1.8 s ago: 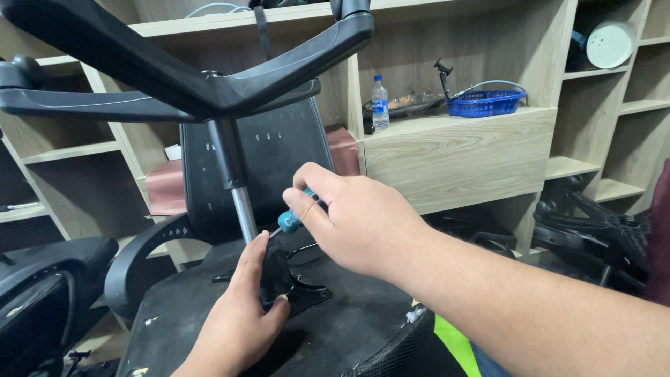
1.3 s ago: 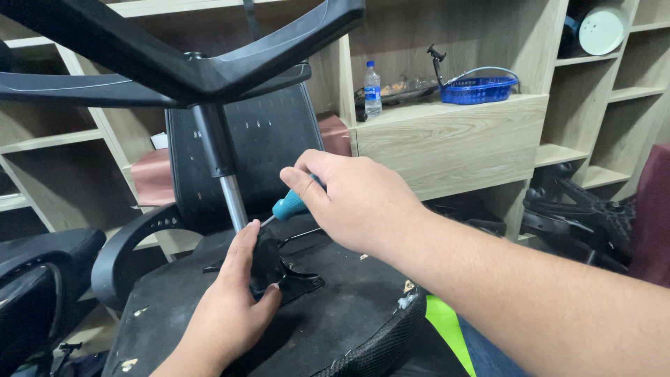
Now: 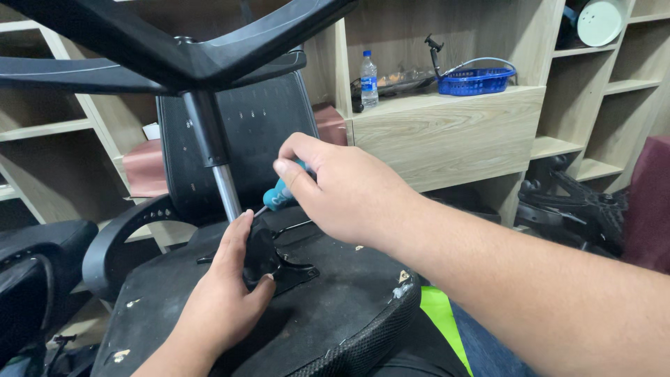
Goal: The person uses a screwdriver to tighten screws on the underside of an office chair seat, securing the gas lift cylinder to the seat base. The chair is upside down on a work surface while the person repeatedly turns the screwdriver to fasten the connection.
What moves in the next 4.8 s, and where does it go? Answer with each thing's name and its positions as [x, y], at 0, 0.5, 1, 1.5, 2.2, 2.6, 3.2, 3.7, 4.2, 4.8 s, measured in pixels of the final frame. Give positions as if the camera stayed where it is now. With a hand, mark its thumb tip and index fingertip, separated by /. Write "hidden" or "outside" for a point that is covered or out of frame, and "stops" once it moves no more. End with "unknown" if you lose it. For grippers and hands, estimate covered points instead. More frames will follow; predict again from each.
right hand: [288, 175]/[290, 170] [286, 178]/[275, 148] [292, 191]/[282, 161] [304, 194]/[301, 168] [282, 185]/[266, 142] [273, 166]/[285, 176] [281, 174]/[276, 164] [296, 195]/[284, 147] [295, 177]/[294, 158] [287, 142]/[303, 177]

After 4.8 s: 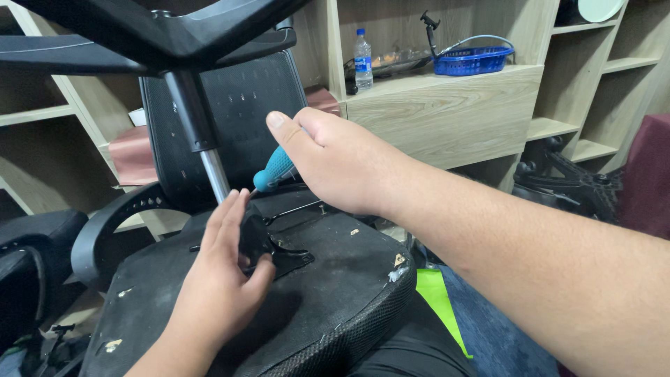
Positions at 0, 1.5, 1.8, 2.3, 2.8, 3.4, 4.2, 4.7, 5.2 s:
left hand: [270, 261]/[241, 191] [269, 185]/[261, 182] [232, 198]/[230, 199] [184, 222]/[199, 236] [202, 231]/[200, 227] [157, 256]/[115, 211] [256, 254]/[238, 193] [256, 255]/[237, 191] [258, 259]/[238, 194]
right hand: [276, 120]/[294, 158] [293, 115]/[309, 171] [295, 116]/[307, 170] [293, 118]/[306, 170] [292, 121]/[309, 172] [282, 126]/[298, 162] [271, 168]/[264, 110] [274, 171]/[254, 112] [275, 174]/[254, 117]

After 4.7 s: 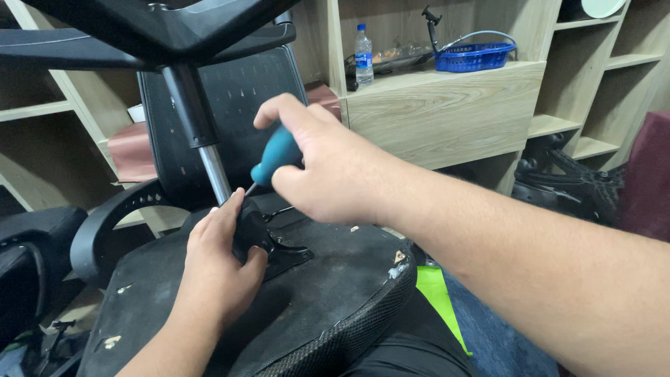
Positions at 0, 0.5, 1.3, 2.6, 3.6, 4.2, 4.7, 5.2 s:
left hand: [255, 254]/[236, 191] [257, 259]/[237, 194] [257, 270]/[230, 197] [250, 279]/[233, 199] [253, 281]/[245, 206] [255, 280]/[242, 204] [259, 279]/[244, 201] [265, 279]/[256, 202]
right hand: [272, 172]/[253, 113] [273, 175]/[253, 118] [277, 174]/[276, 116] [281, 154]/[290, 153] [269, 161]/[258, 125] [278, 140]/[285, 143] [273, 146]/[281, 147] [281, 159]/[276, 135]

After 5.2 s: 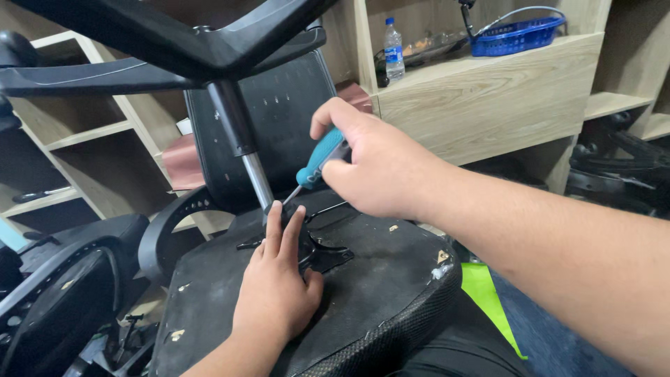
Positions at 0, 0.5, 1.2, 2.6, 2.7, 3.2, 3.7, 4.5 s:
left hand: [311, 277]/[298, 204] [313, 273]/[305, 205] [312, 274]/[311, 205] [305, 268]/[304, 208] [307, 270]/[306, 207] [307, 271]/[309, 207] [305, 269]/[298, 198] [300, 267]/[288, 199]
right hand: [325, 162]/[318, 138] [321, 162]/[308, 140] [314, 145]/[315, 142] [310, 158]/[318, 153] [304, 165]/[301, 132] [310, 158]/[301, 125] [312, 168]/[311, 140] [321, 152]/[329, 160]

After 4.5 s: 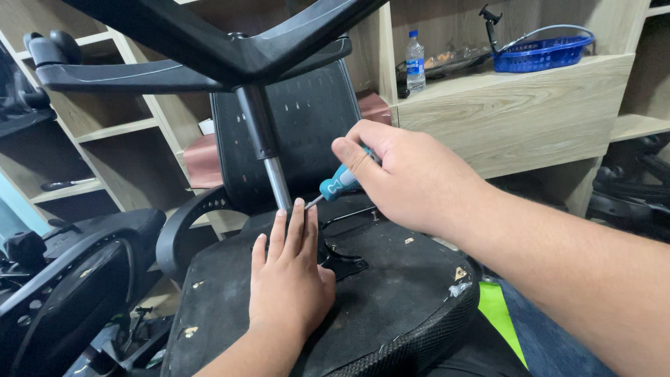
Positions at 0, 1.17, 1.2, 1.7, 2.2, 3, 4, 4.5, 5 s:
teal-handled screwdriver: [339, 182] [334, 172] [334, 172] [338, 180] [339, 178] [340, 172] [341, 166] [338, 181] [342, 173]
left hand: [318, 270]/[310, 202] [319, 264]/[312, 197] [319, 264]/[312, 197] [323, 267]/[313, 200] [324, 265]/[312, 200] [328, 267]/[316, 198] [342, 251]/[323, 191] [340, 256]/[322, 201] [343, 259]/[333, 222]
right hand: [348, 158]/[355, 166] [333, 178]/[330, 142] [333, 177]/[333, 144] [339, 145]/[348, 152] [335, 160]/[349, 152] [348, 173]/[338, 138] [370, 146]/[362, 132] [334, 159]/[338, 130] [356, 162]/[353, 137]

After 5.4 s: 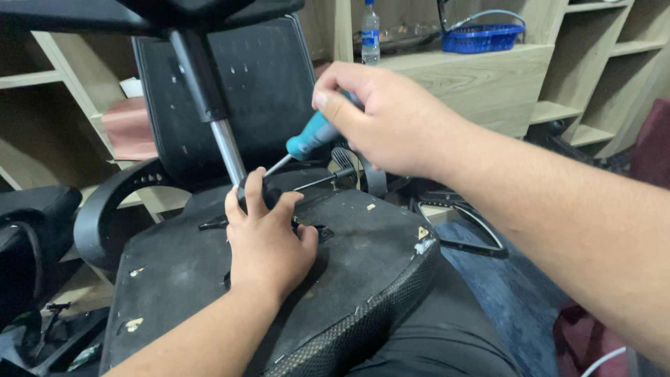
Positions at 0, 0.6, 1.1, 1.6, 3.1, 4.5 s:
teal-handled screwdriver: [311, 136] [304, 131] [301, 135] [303, 129] [304, 131] [287, 127]
left hand: [307, 233]/[299, 197] [304, 233]/[297, 203] [304, 235]/[298, 205] [305, 235]/[299, 207] [301, 241]/[298, 217] [297, 254]/[292, 235]
right hand: [320, 109]/[317, 107] [316, 126]/[312, 86] [301, 101]/[313, 103] [303, 102]/[319, 88] [304, 90]/[308, 97] [285, 103]/[302, 98]

